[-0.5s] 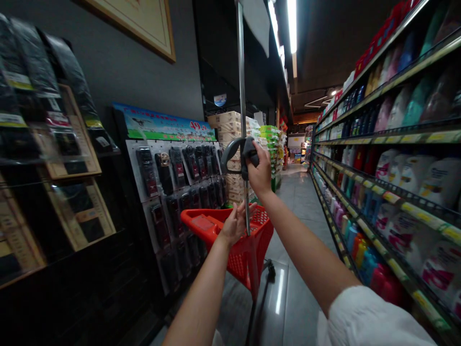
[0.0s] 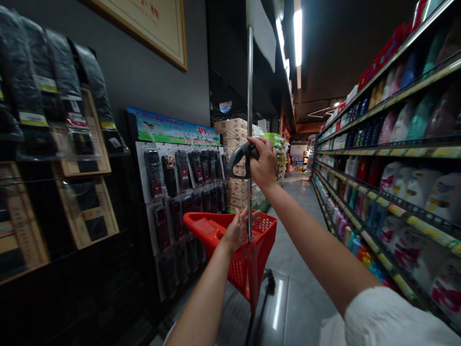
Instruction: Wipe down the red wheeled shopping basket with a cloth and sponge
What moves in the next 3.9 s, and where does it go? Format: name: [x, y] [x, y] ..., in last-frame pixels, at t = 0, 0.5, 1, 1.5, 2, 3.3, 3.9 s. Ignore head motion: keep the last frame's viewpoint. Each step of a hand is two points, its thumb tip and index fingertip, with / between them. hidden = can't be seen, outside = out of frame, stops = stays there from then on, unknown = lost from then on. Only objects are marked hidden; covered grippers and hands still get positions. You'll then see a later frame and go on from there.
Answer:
red wheeled shopping basket: [243, 250] [242, 251] [244, 251] [243, 252] [243, 251] [244, 239] [246, 240]
dark gray cleaning cloth and sponge: [251, 151] [223, 171] [240, 177] [249, 223] [250, 237] [270, 249] [282, 245]
left hand: [238, 208]/[253, 205] [239, 208]/[255, 205] [237, 209]/[254, 206] [234, 209]/[256, 212] [229, 205]/[249, 215] [241, 224]/[238, 228] [229, 221]/[230, 223]
right hand: [254, 157]/[247, 138] [230, 179]/[216, 176] [250, 184]/[233, 175] [256, 228]/[243, 226] [259, 244]/[245, 235] [271, 258]/[271, 234] [288, 256]/[282, 232]

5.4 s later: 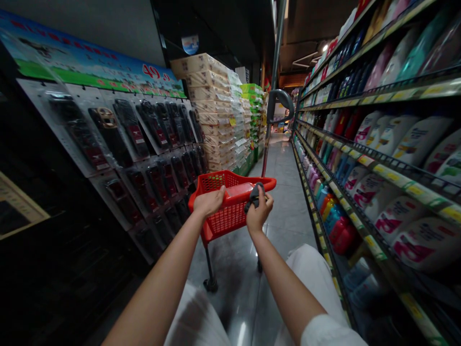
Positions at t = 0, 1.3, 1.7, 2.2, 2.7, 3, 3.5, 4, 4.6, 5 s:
red wheeled shopping basket: [226, 205] [231, 204] [231, 205] [229, 206] [231, 207] [234, 205] [236, 204] [237, 204] [236, 205] [228, 207]
dark gray cleaning cloth and sponge: [254, 197] [274, 181] [273, 189] [248, 202] [249, 207] [258, 202] [259, 200] [266, 199] [272, 211] [272, 208]
left hand: [225, 187]/[220, 200] [222, 199]/[216, 196] [226, 198]/[221, 199] [220, 189]/[219, 200] [229, 192]/[230, 202] [205, 189]/[216, 198] [218, 195]/[228, 203] [228, 197]/[237, 205] [234, 198]/[241, 200] [243, 204]/[244, 204]
right hand: [256, 203]/[259, 186] [273, 183]/[268, 174] [273, 194]/[270, 182] [251, 213]/[241, 199] [252, 218]/[243, 203] [258, 210]/[258, 192] [262, 208]/[261, 191] [269, 207]/[268, 191] [273, 216]/[272, 198] [273, 212]/[272, 195]

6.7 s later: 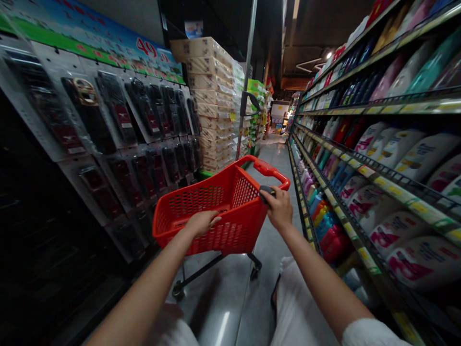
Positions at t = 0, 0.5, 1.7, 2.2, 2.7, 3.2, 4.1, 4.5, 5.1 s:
red wheeled shopping basket: [216, 211] [220, 215] [224, 233] [231, 247] [232, 245] [237, 252] [237, 252] [233, 246] [232, 245]
dark gray cleaning cloth and sponge: [266, 193] [246, 210] [266, 209] [270, 211] [267, 232] [282, 215] [268, 194] [249, 183] [205, 185]
left hand: [221, 219]/[218, 222] [229, 224]/[228, 227] [254, 246]/[255, 242] [242, 224]/[234, 212] [201, 210]/[199, 197] [203, 221]/[202, 206] [203, 229]/[202, 211] [202, 203]/[190, 198] [195, 208]/[195, 207]
right hand: [271, 203]/[261, 191] [252, 216]/[241, 206] [273, 218]/[260, 206] [277, 217]/[263, 210] [276, 241]/[260, 233] [287, 217]/[281, 203] [271, 198]/[265, 189] [252, 184]/[248, 177] [206, 189]/[200, 181]

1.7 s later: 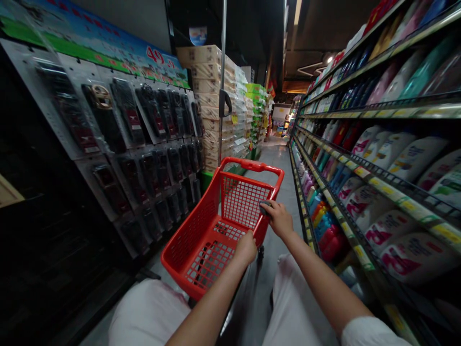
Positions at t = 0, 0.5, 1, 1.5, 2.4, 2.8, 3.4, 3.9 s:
red wheeled shopping basket: [225, 229] [232, 241] [232, 240] [237, 246] [237, 246] [234, 241] [232, 239] [231, 243]
dark gray cleaning cloth and sponge: [265, 207] [269, 209] [265, 228] [280, 212] [267, 193] [249, 182] [208, 183] [247, 185]
left hand: [253, 241]/[254, 238] [242, 220]/[234, 209] [204, 206]/[202, 195] [205, 217]/[205, 203] [205, 224]/[204, 207] [205, 200]/[194, 196] [198, 204]/[198, 203] [198, 205]/[196, 201]
right hand: [271, 215]/[260, 204] [275, 214]/[262, 208] [274, 236]/[259, 229] [284, 214]/[279, 201] [270, 196]/[264, 188] [252, 183]/[248, 176] [209, 187]/[203, 180] [251, 186]/[247, 181]

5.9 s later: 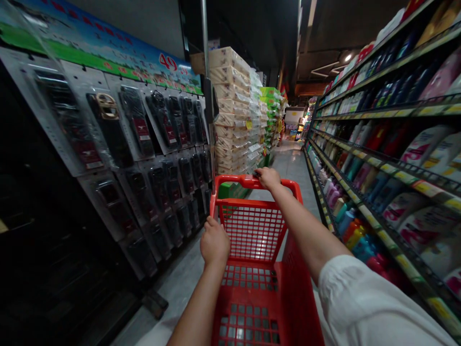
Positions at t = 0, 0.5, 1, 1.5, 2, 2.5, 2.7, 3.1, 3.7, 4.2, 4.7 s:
dark gray cleaning cloth and sponge: [257, 174] [271, 181] [231, 178] [222, 191] [223, 200] [221, 180] [232, 183] [255, 184] [274, 171] [240, 179] [263, 187]
left hand: [220, 225]/[211, 220] [215, 228]/[210, 222] [217, 232]/[209, 223] [215, 231]/[212, 223] [215, 232]/[210, 223] [211, 234]/[210, 224] [211, 234]/[210, 222] stops
right hand: [257, 175]/[255, 172] [277, 185]/[267, 177] [234, 178]/[231, 177] [226, 193]/[213, 184] [226, 203]/[220, 200] [224, 185]/[221, 186] [233, 186]/[233, 187] [258, 192]/[251, 192] [274, 177]/[269, 170] [242, 177]/[238, 175] [269, 197]/[260, 198]

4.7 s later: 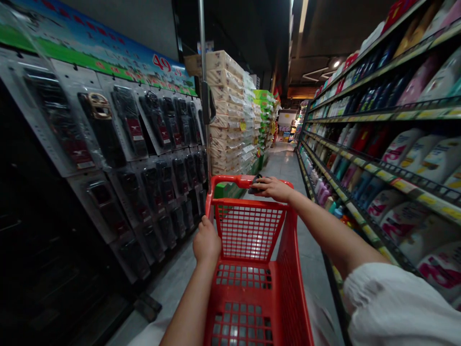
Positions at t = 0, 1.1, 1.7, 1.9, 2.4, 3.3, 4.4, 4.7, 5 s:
red wheeled shopping basket: [247, 267] [249, 270] [248, 273] [246, 273] [247, 276] [245, 272] [247, 277] [246, 272] [243, 270]
dark gray cleaning cloth and sponge: [256, 186] [285, 223] [245, 198] [224, 198] [236, 201] [216, 200] [209, 232] [207, 196] [204, 157]
left hand: [207, 230]/[205, 219] [208, 227]/[205, 218] [209, 228]/[208, 218] [209, 228]/[208, 219] [208, 229]/[206, 218] [206, 231]/[205, 219] [183, 222]/[201, 216] [190, 219]/[205, 213] [193, 219]/[206, 214]
right hand: [262, 196]/[253, 197] [291, 230]/[284, 231] [250, 201]/[244, 196] [228, 200]/[224, 196] [243, 205]/[235, 197] [219, 202]/[213, 194] [217, 239]/[200, 233] [212, 203]/[202, 195] [209, 158]/[199, 152]

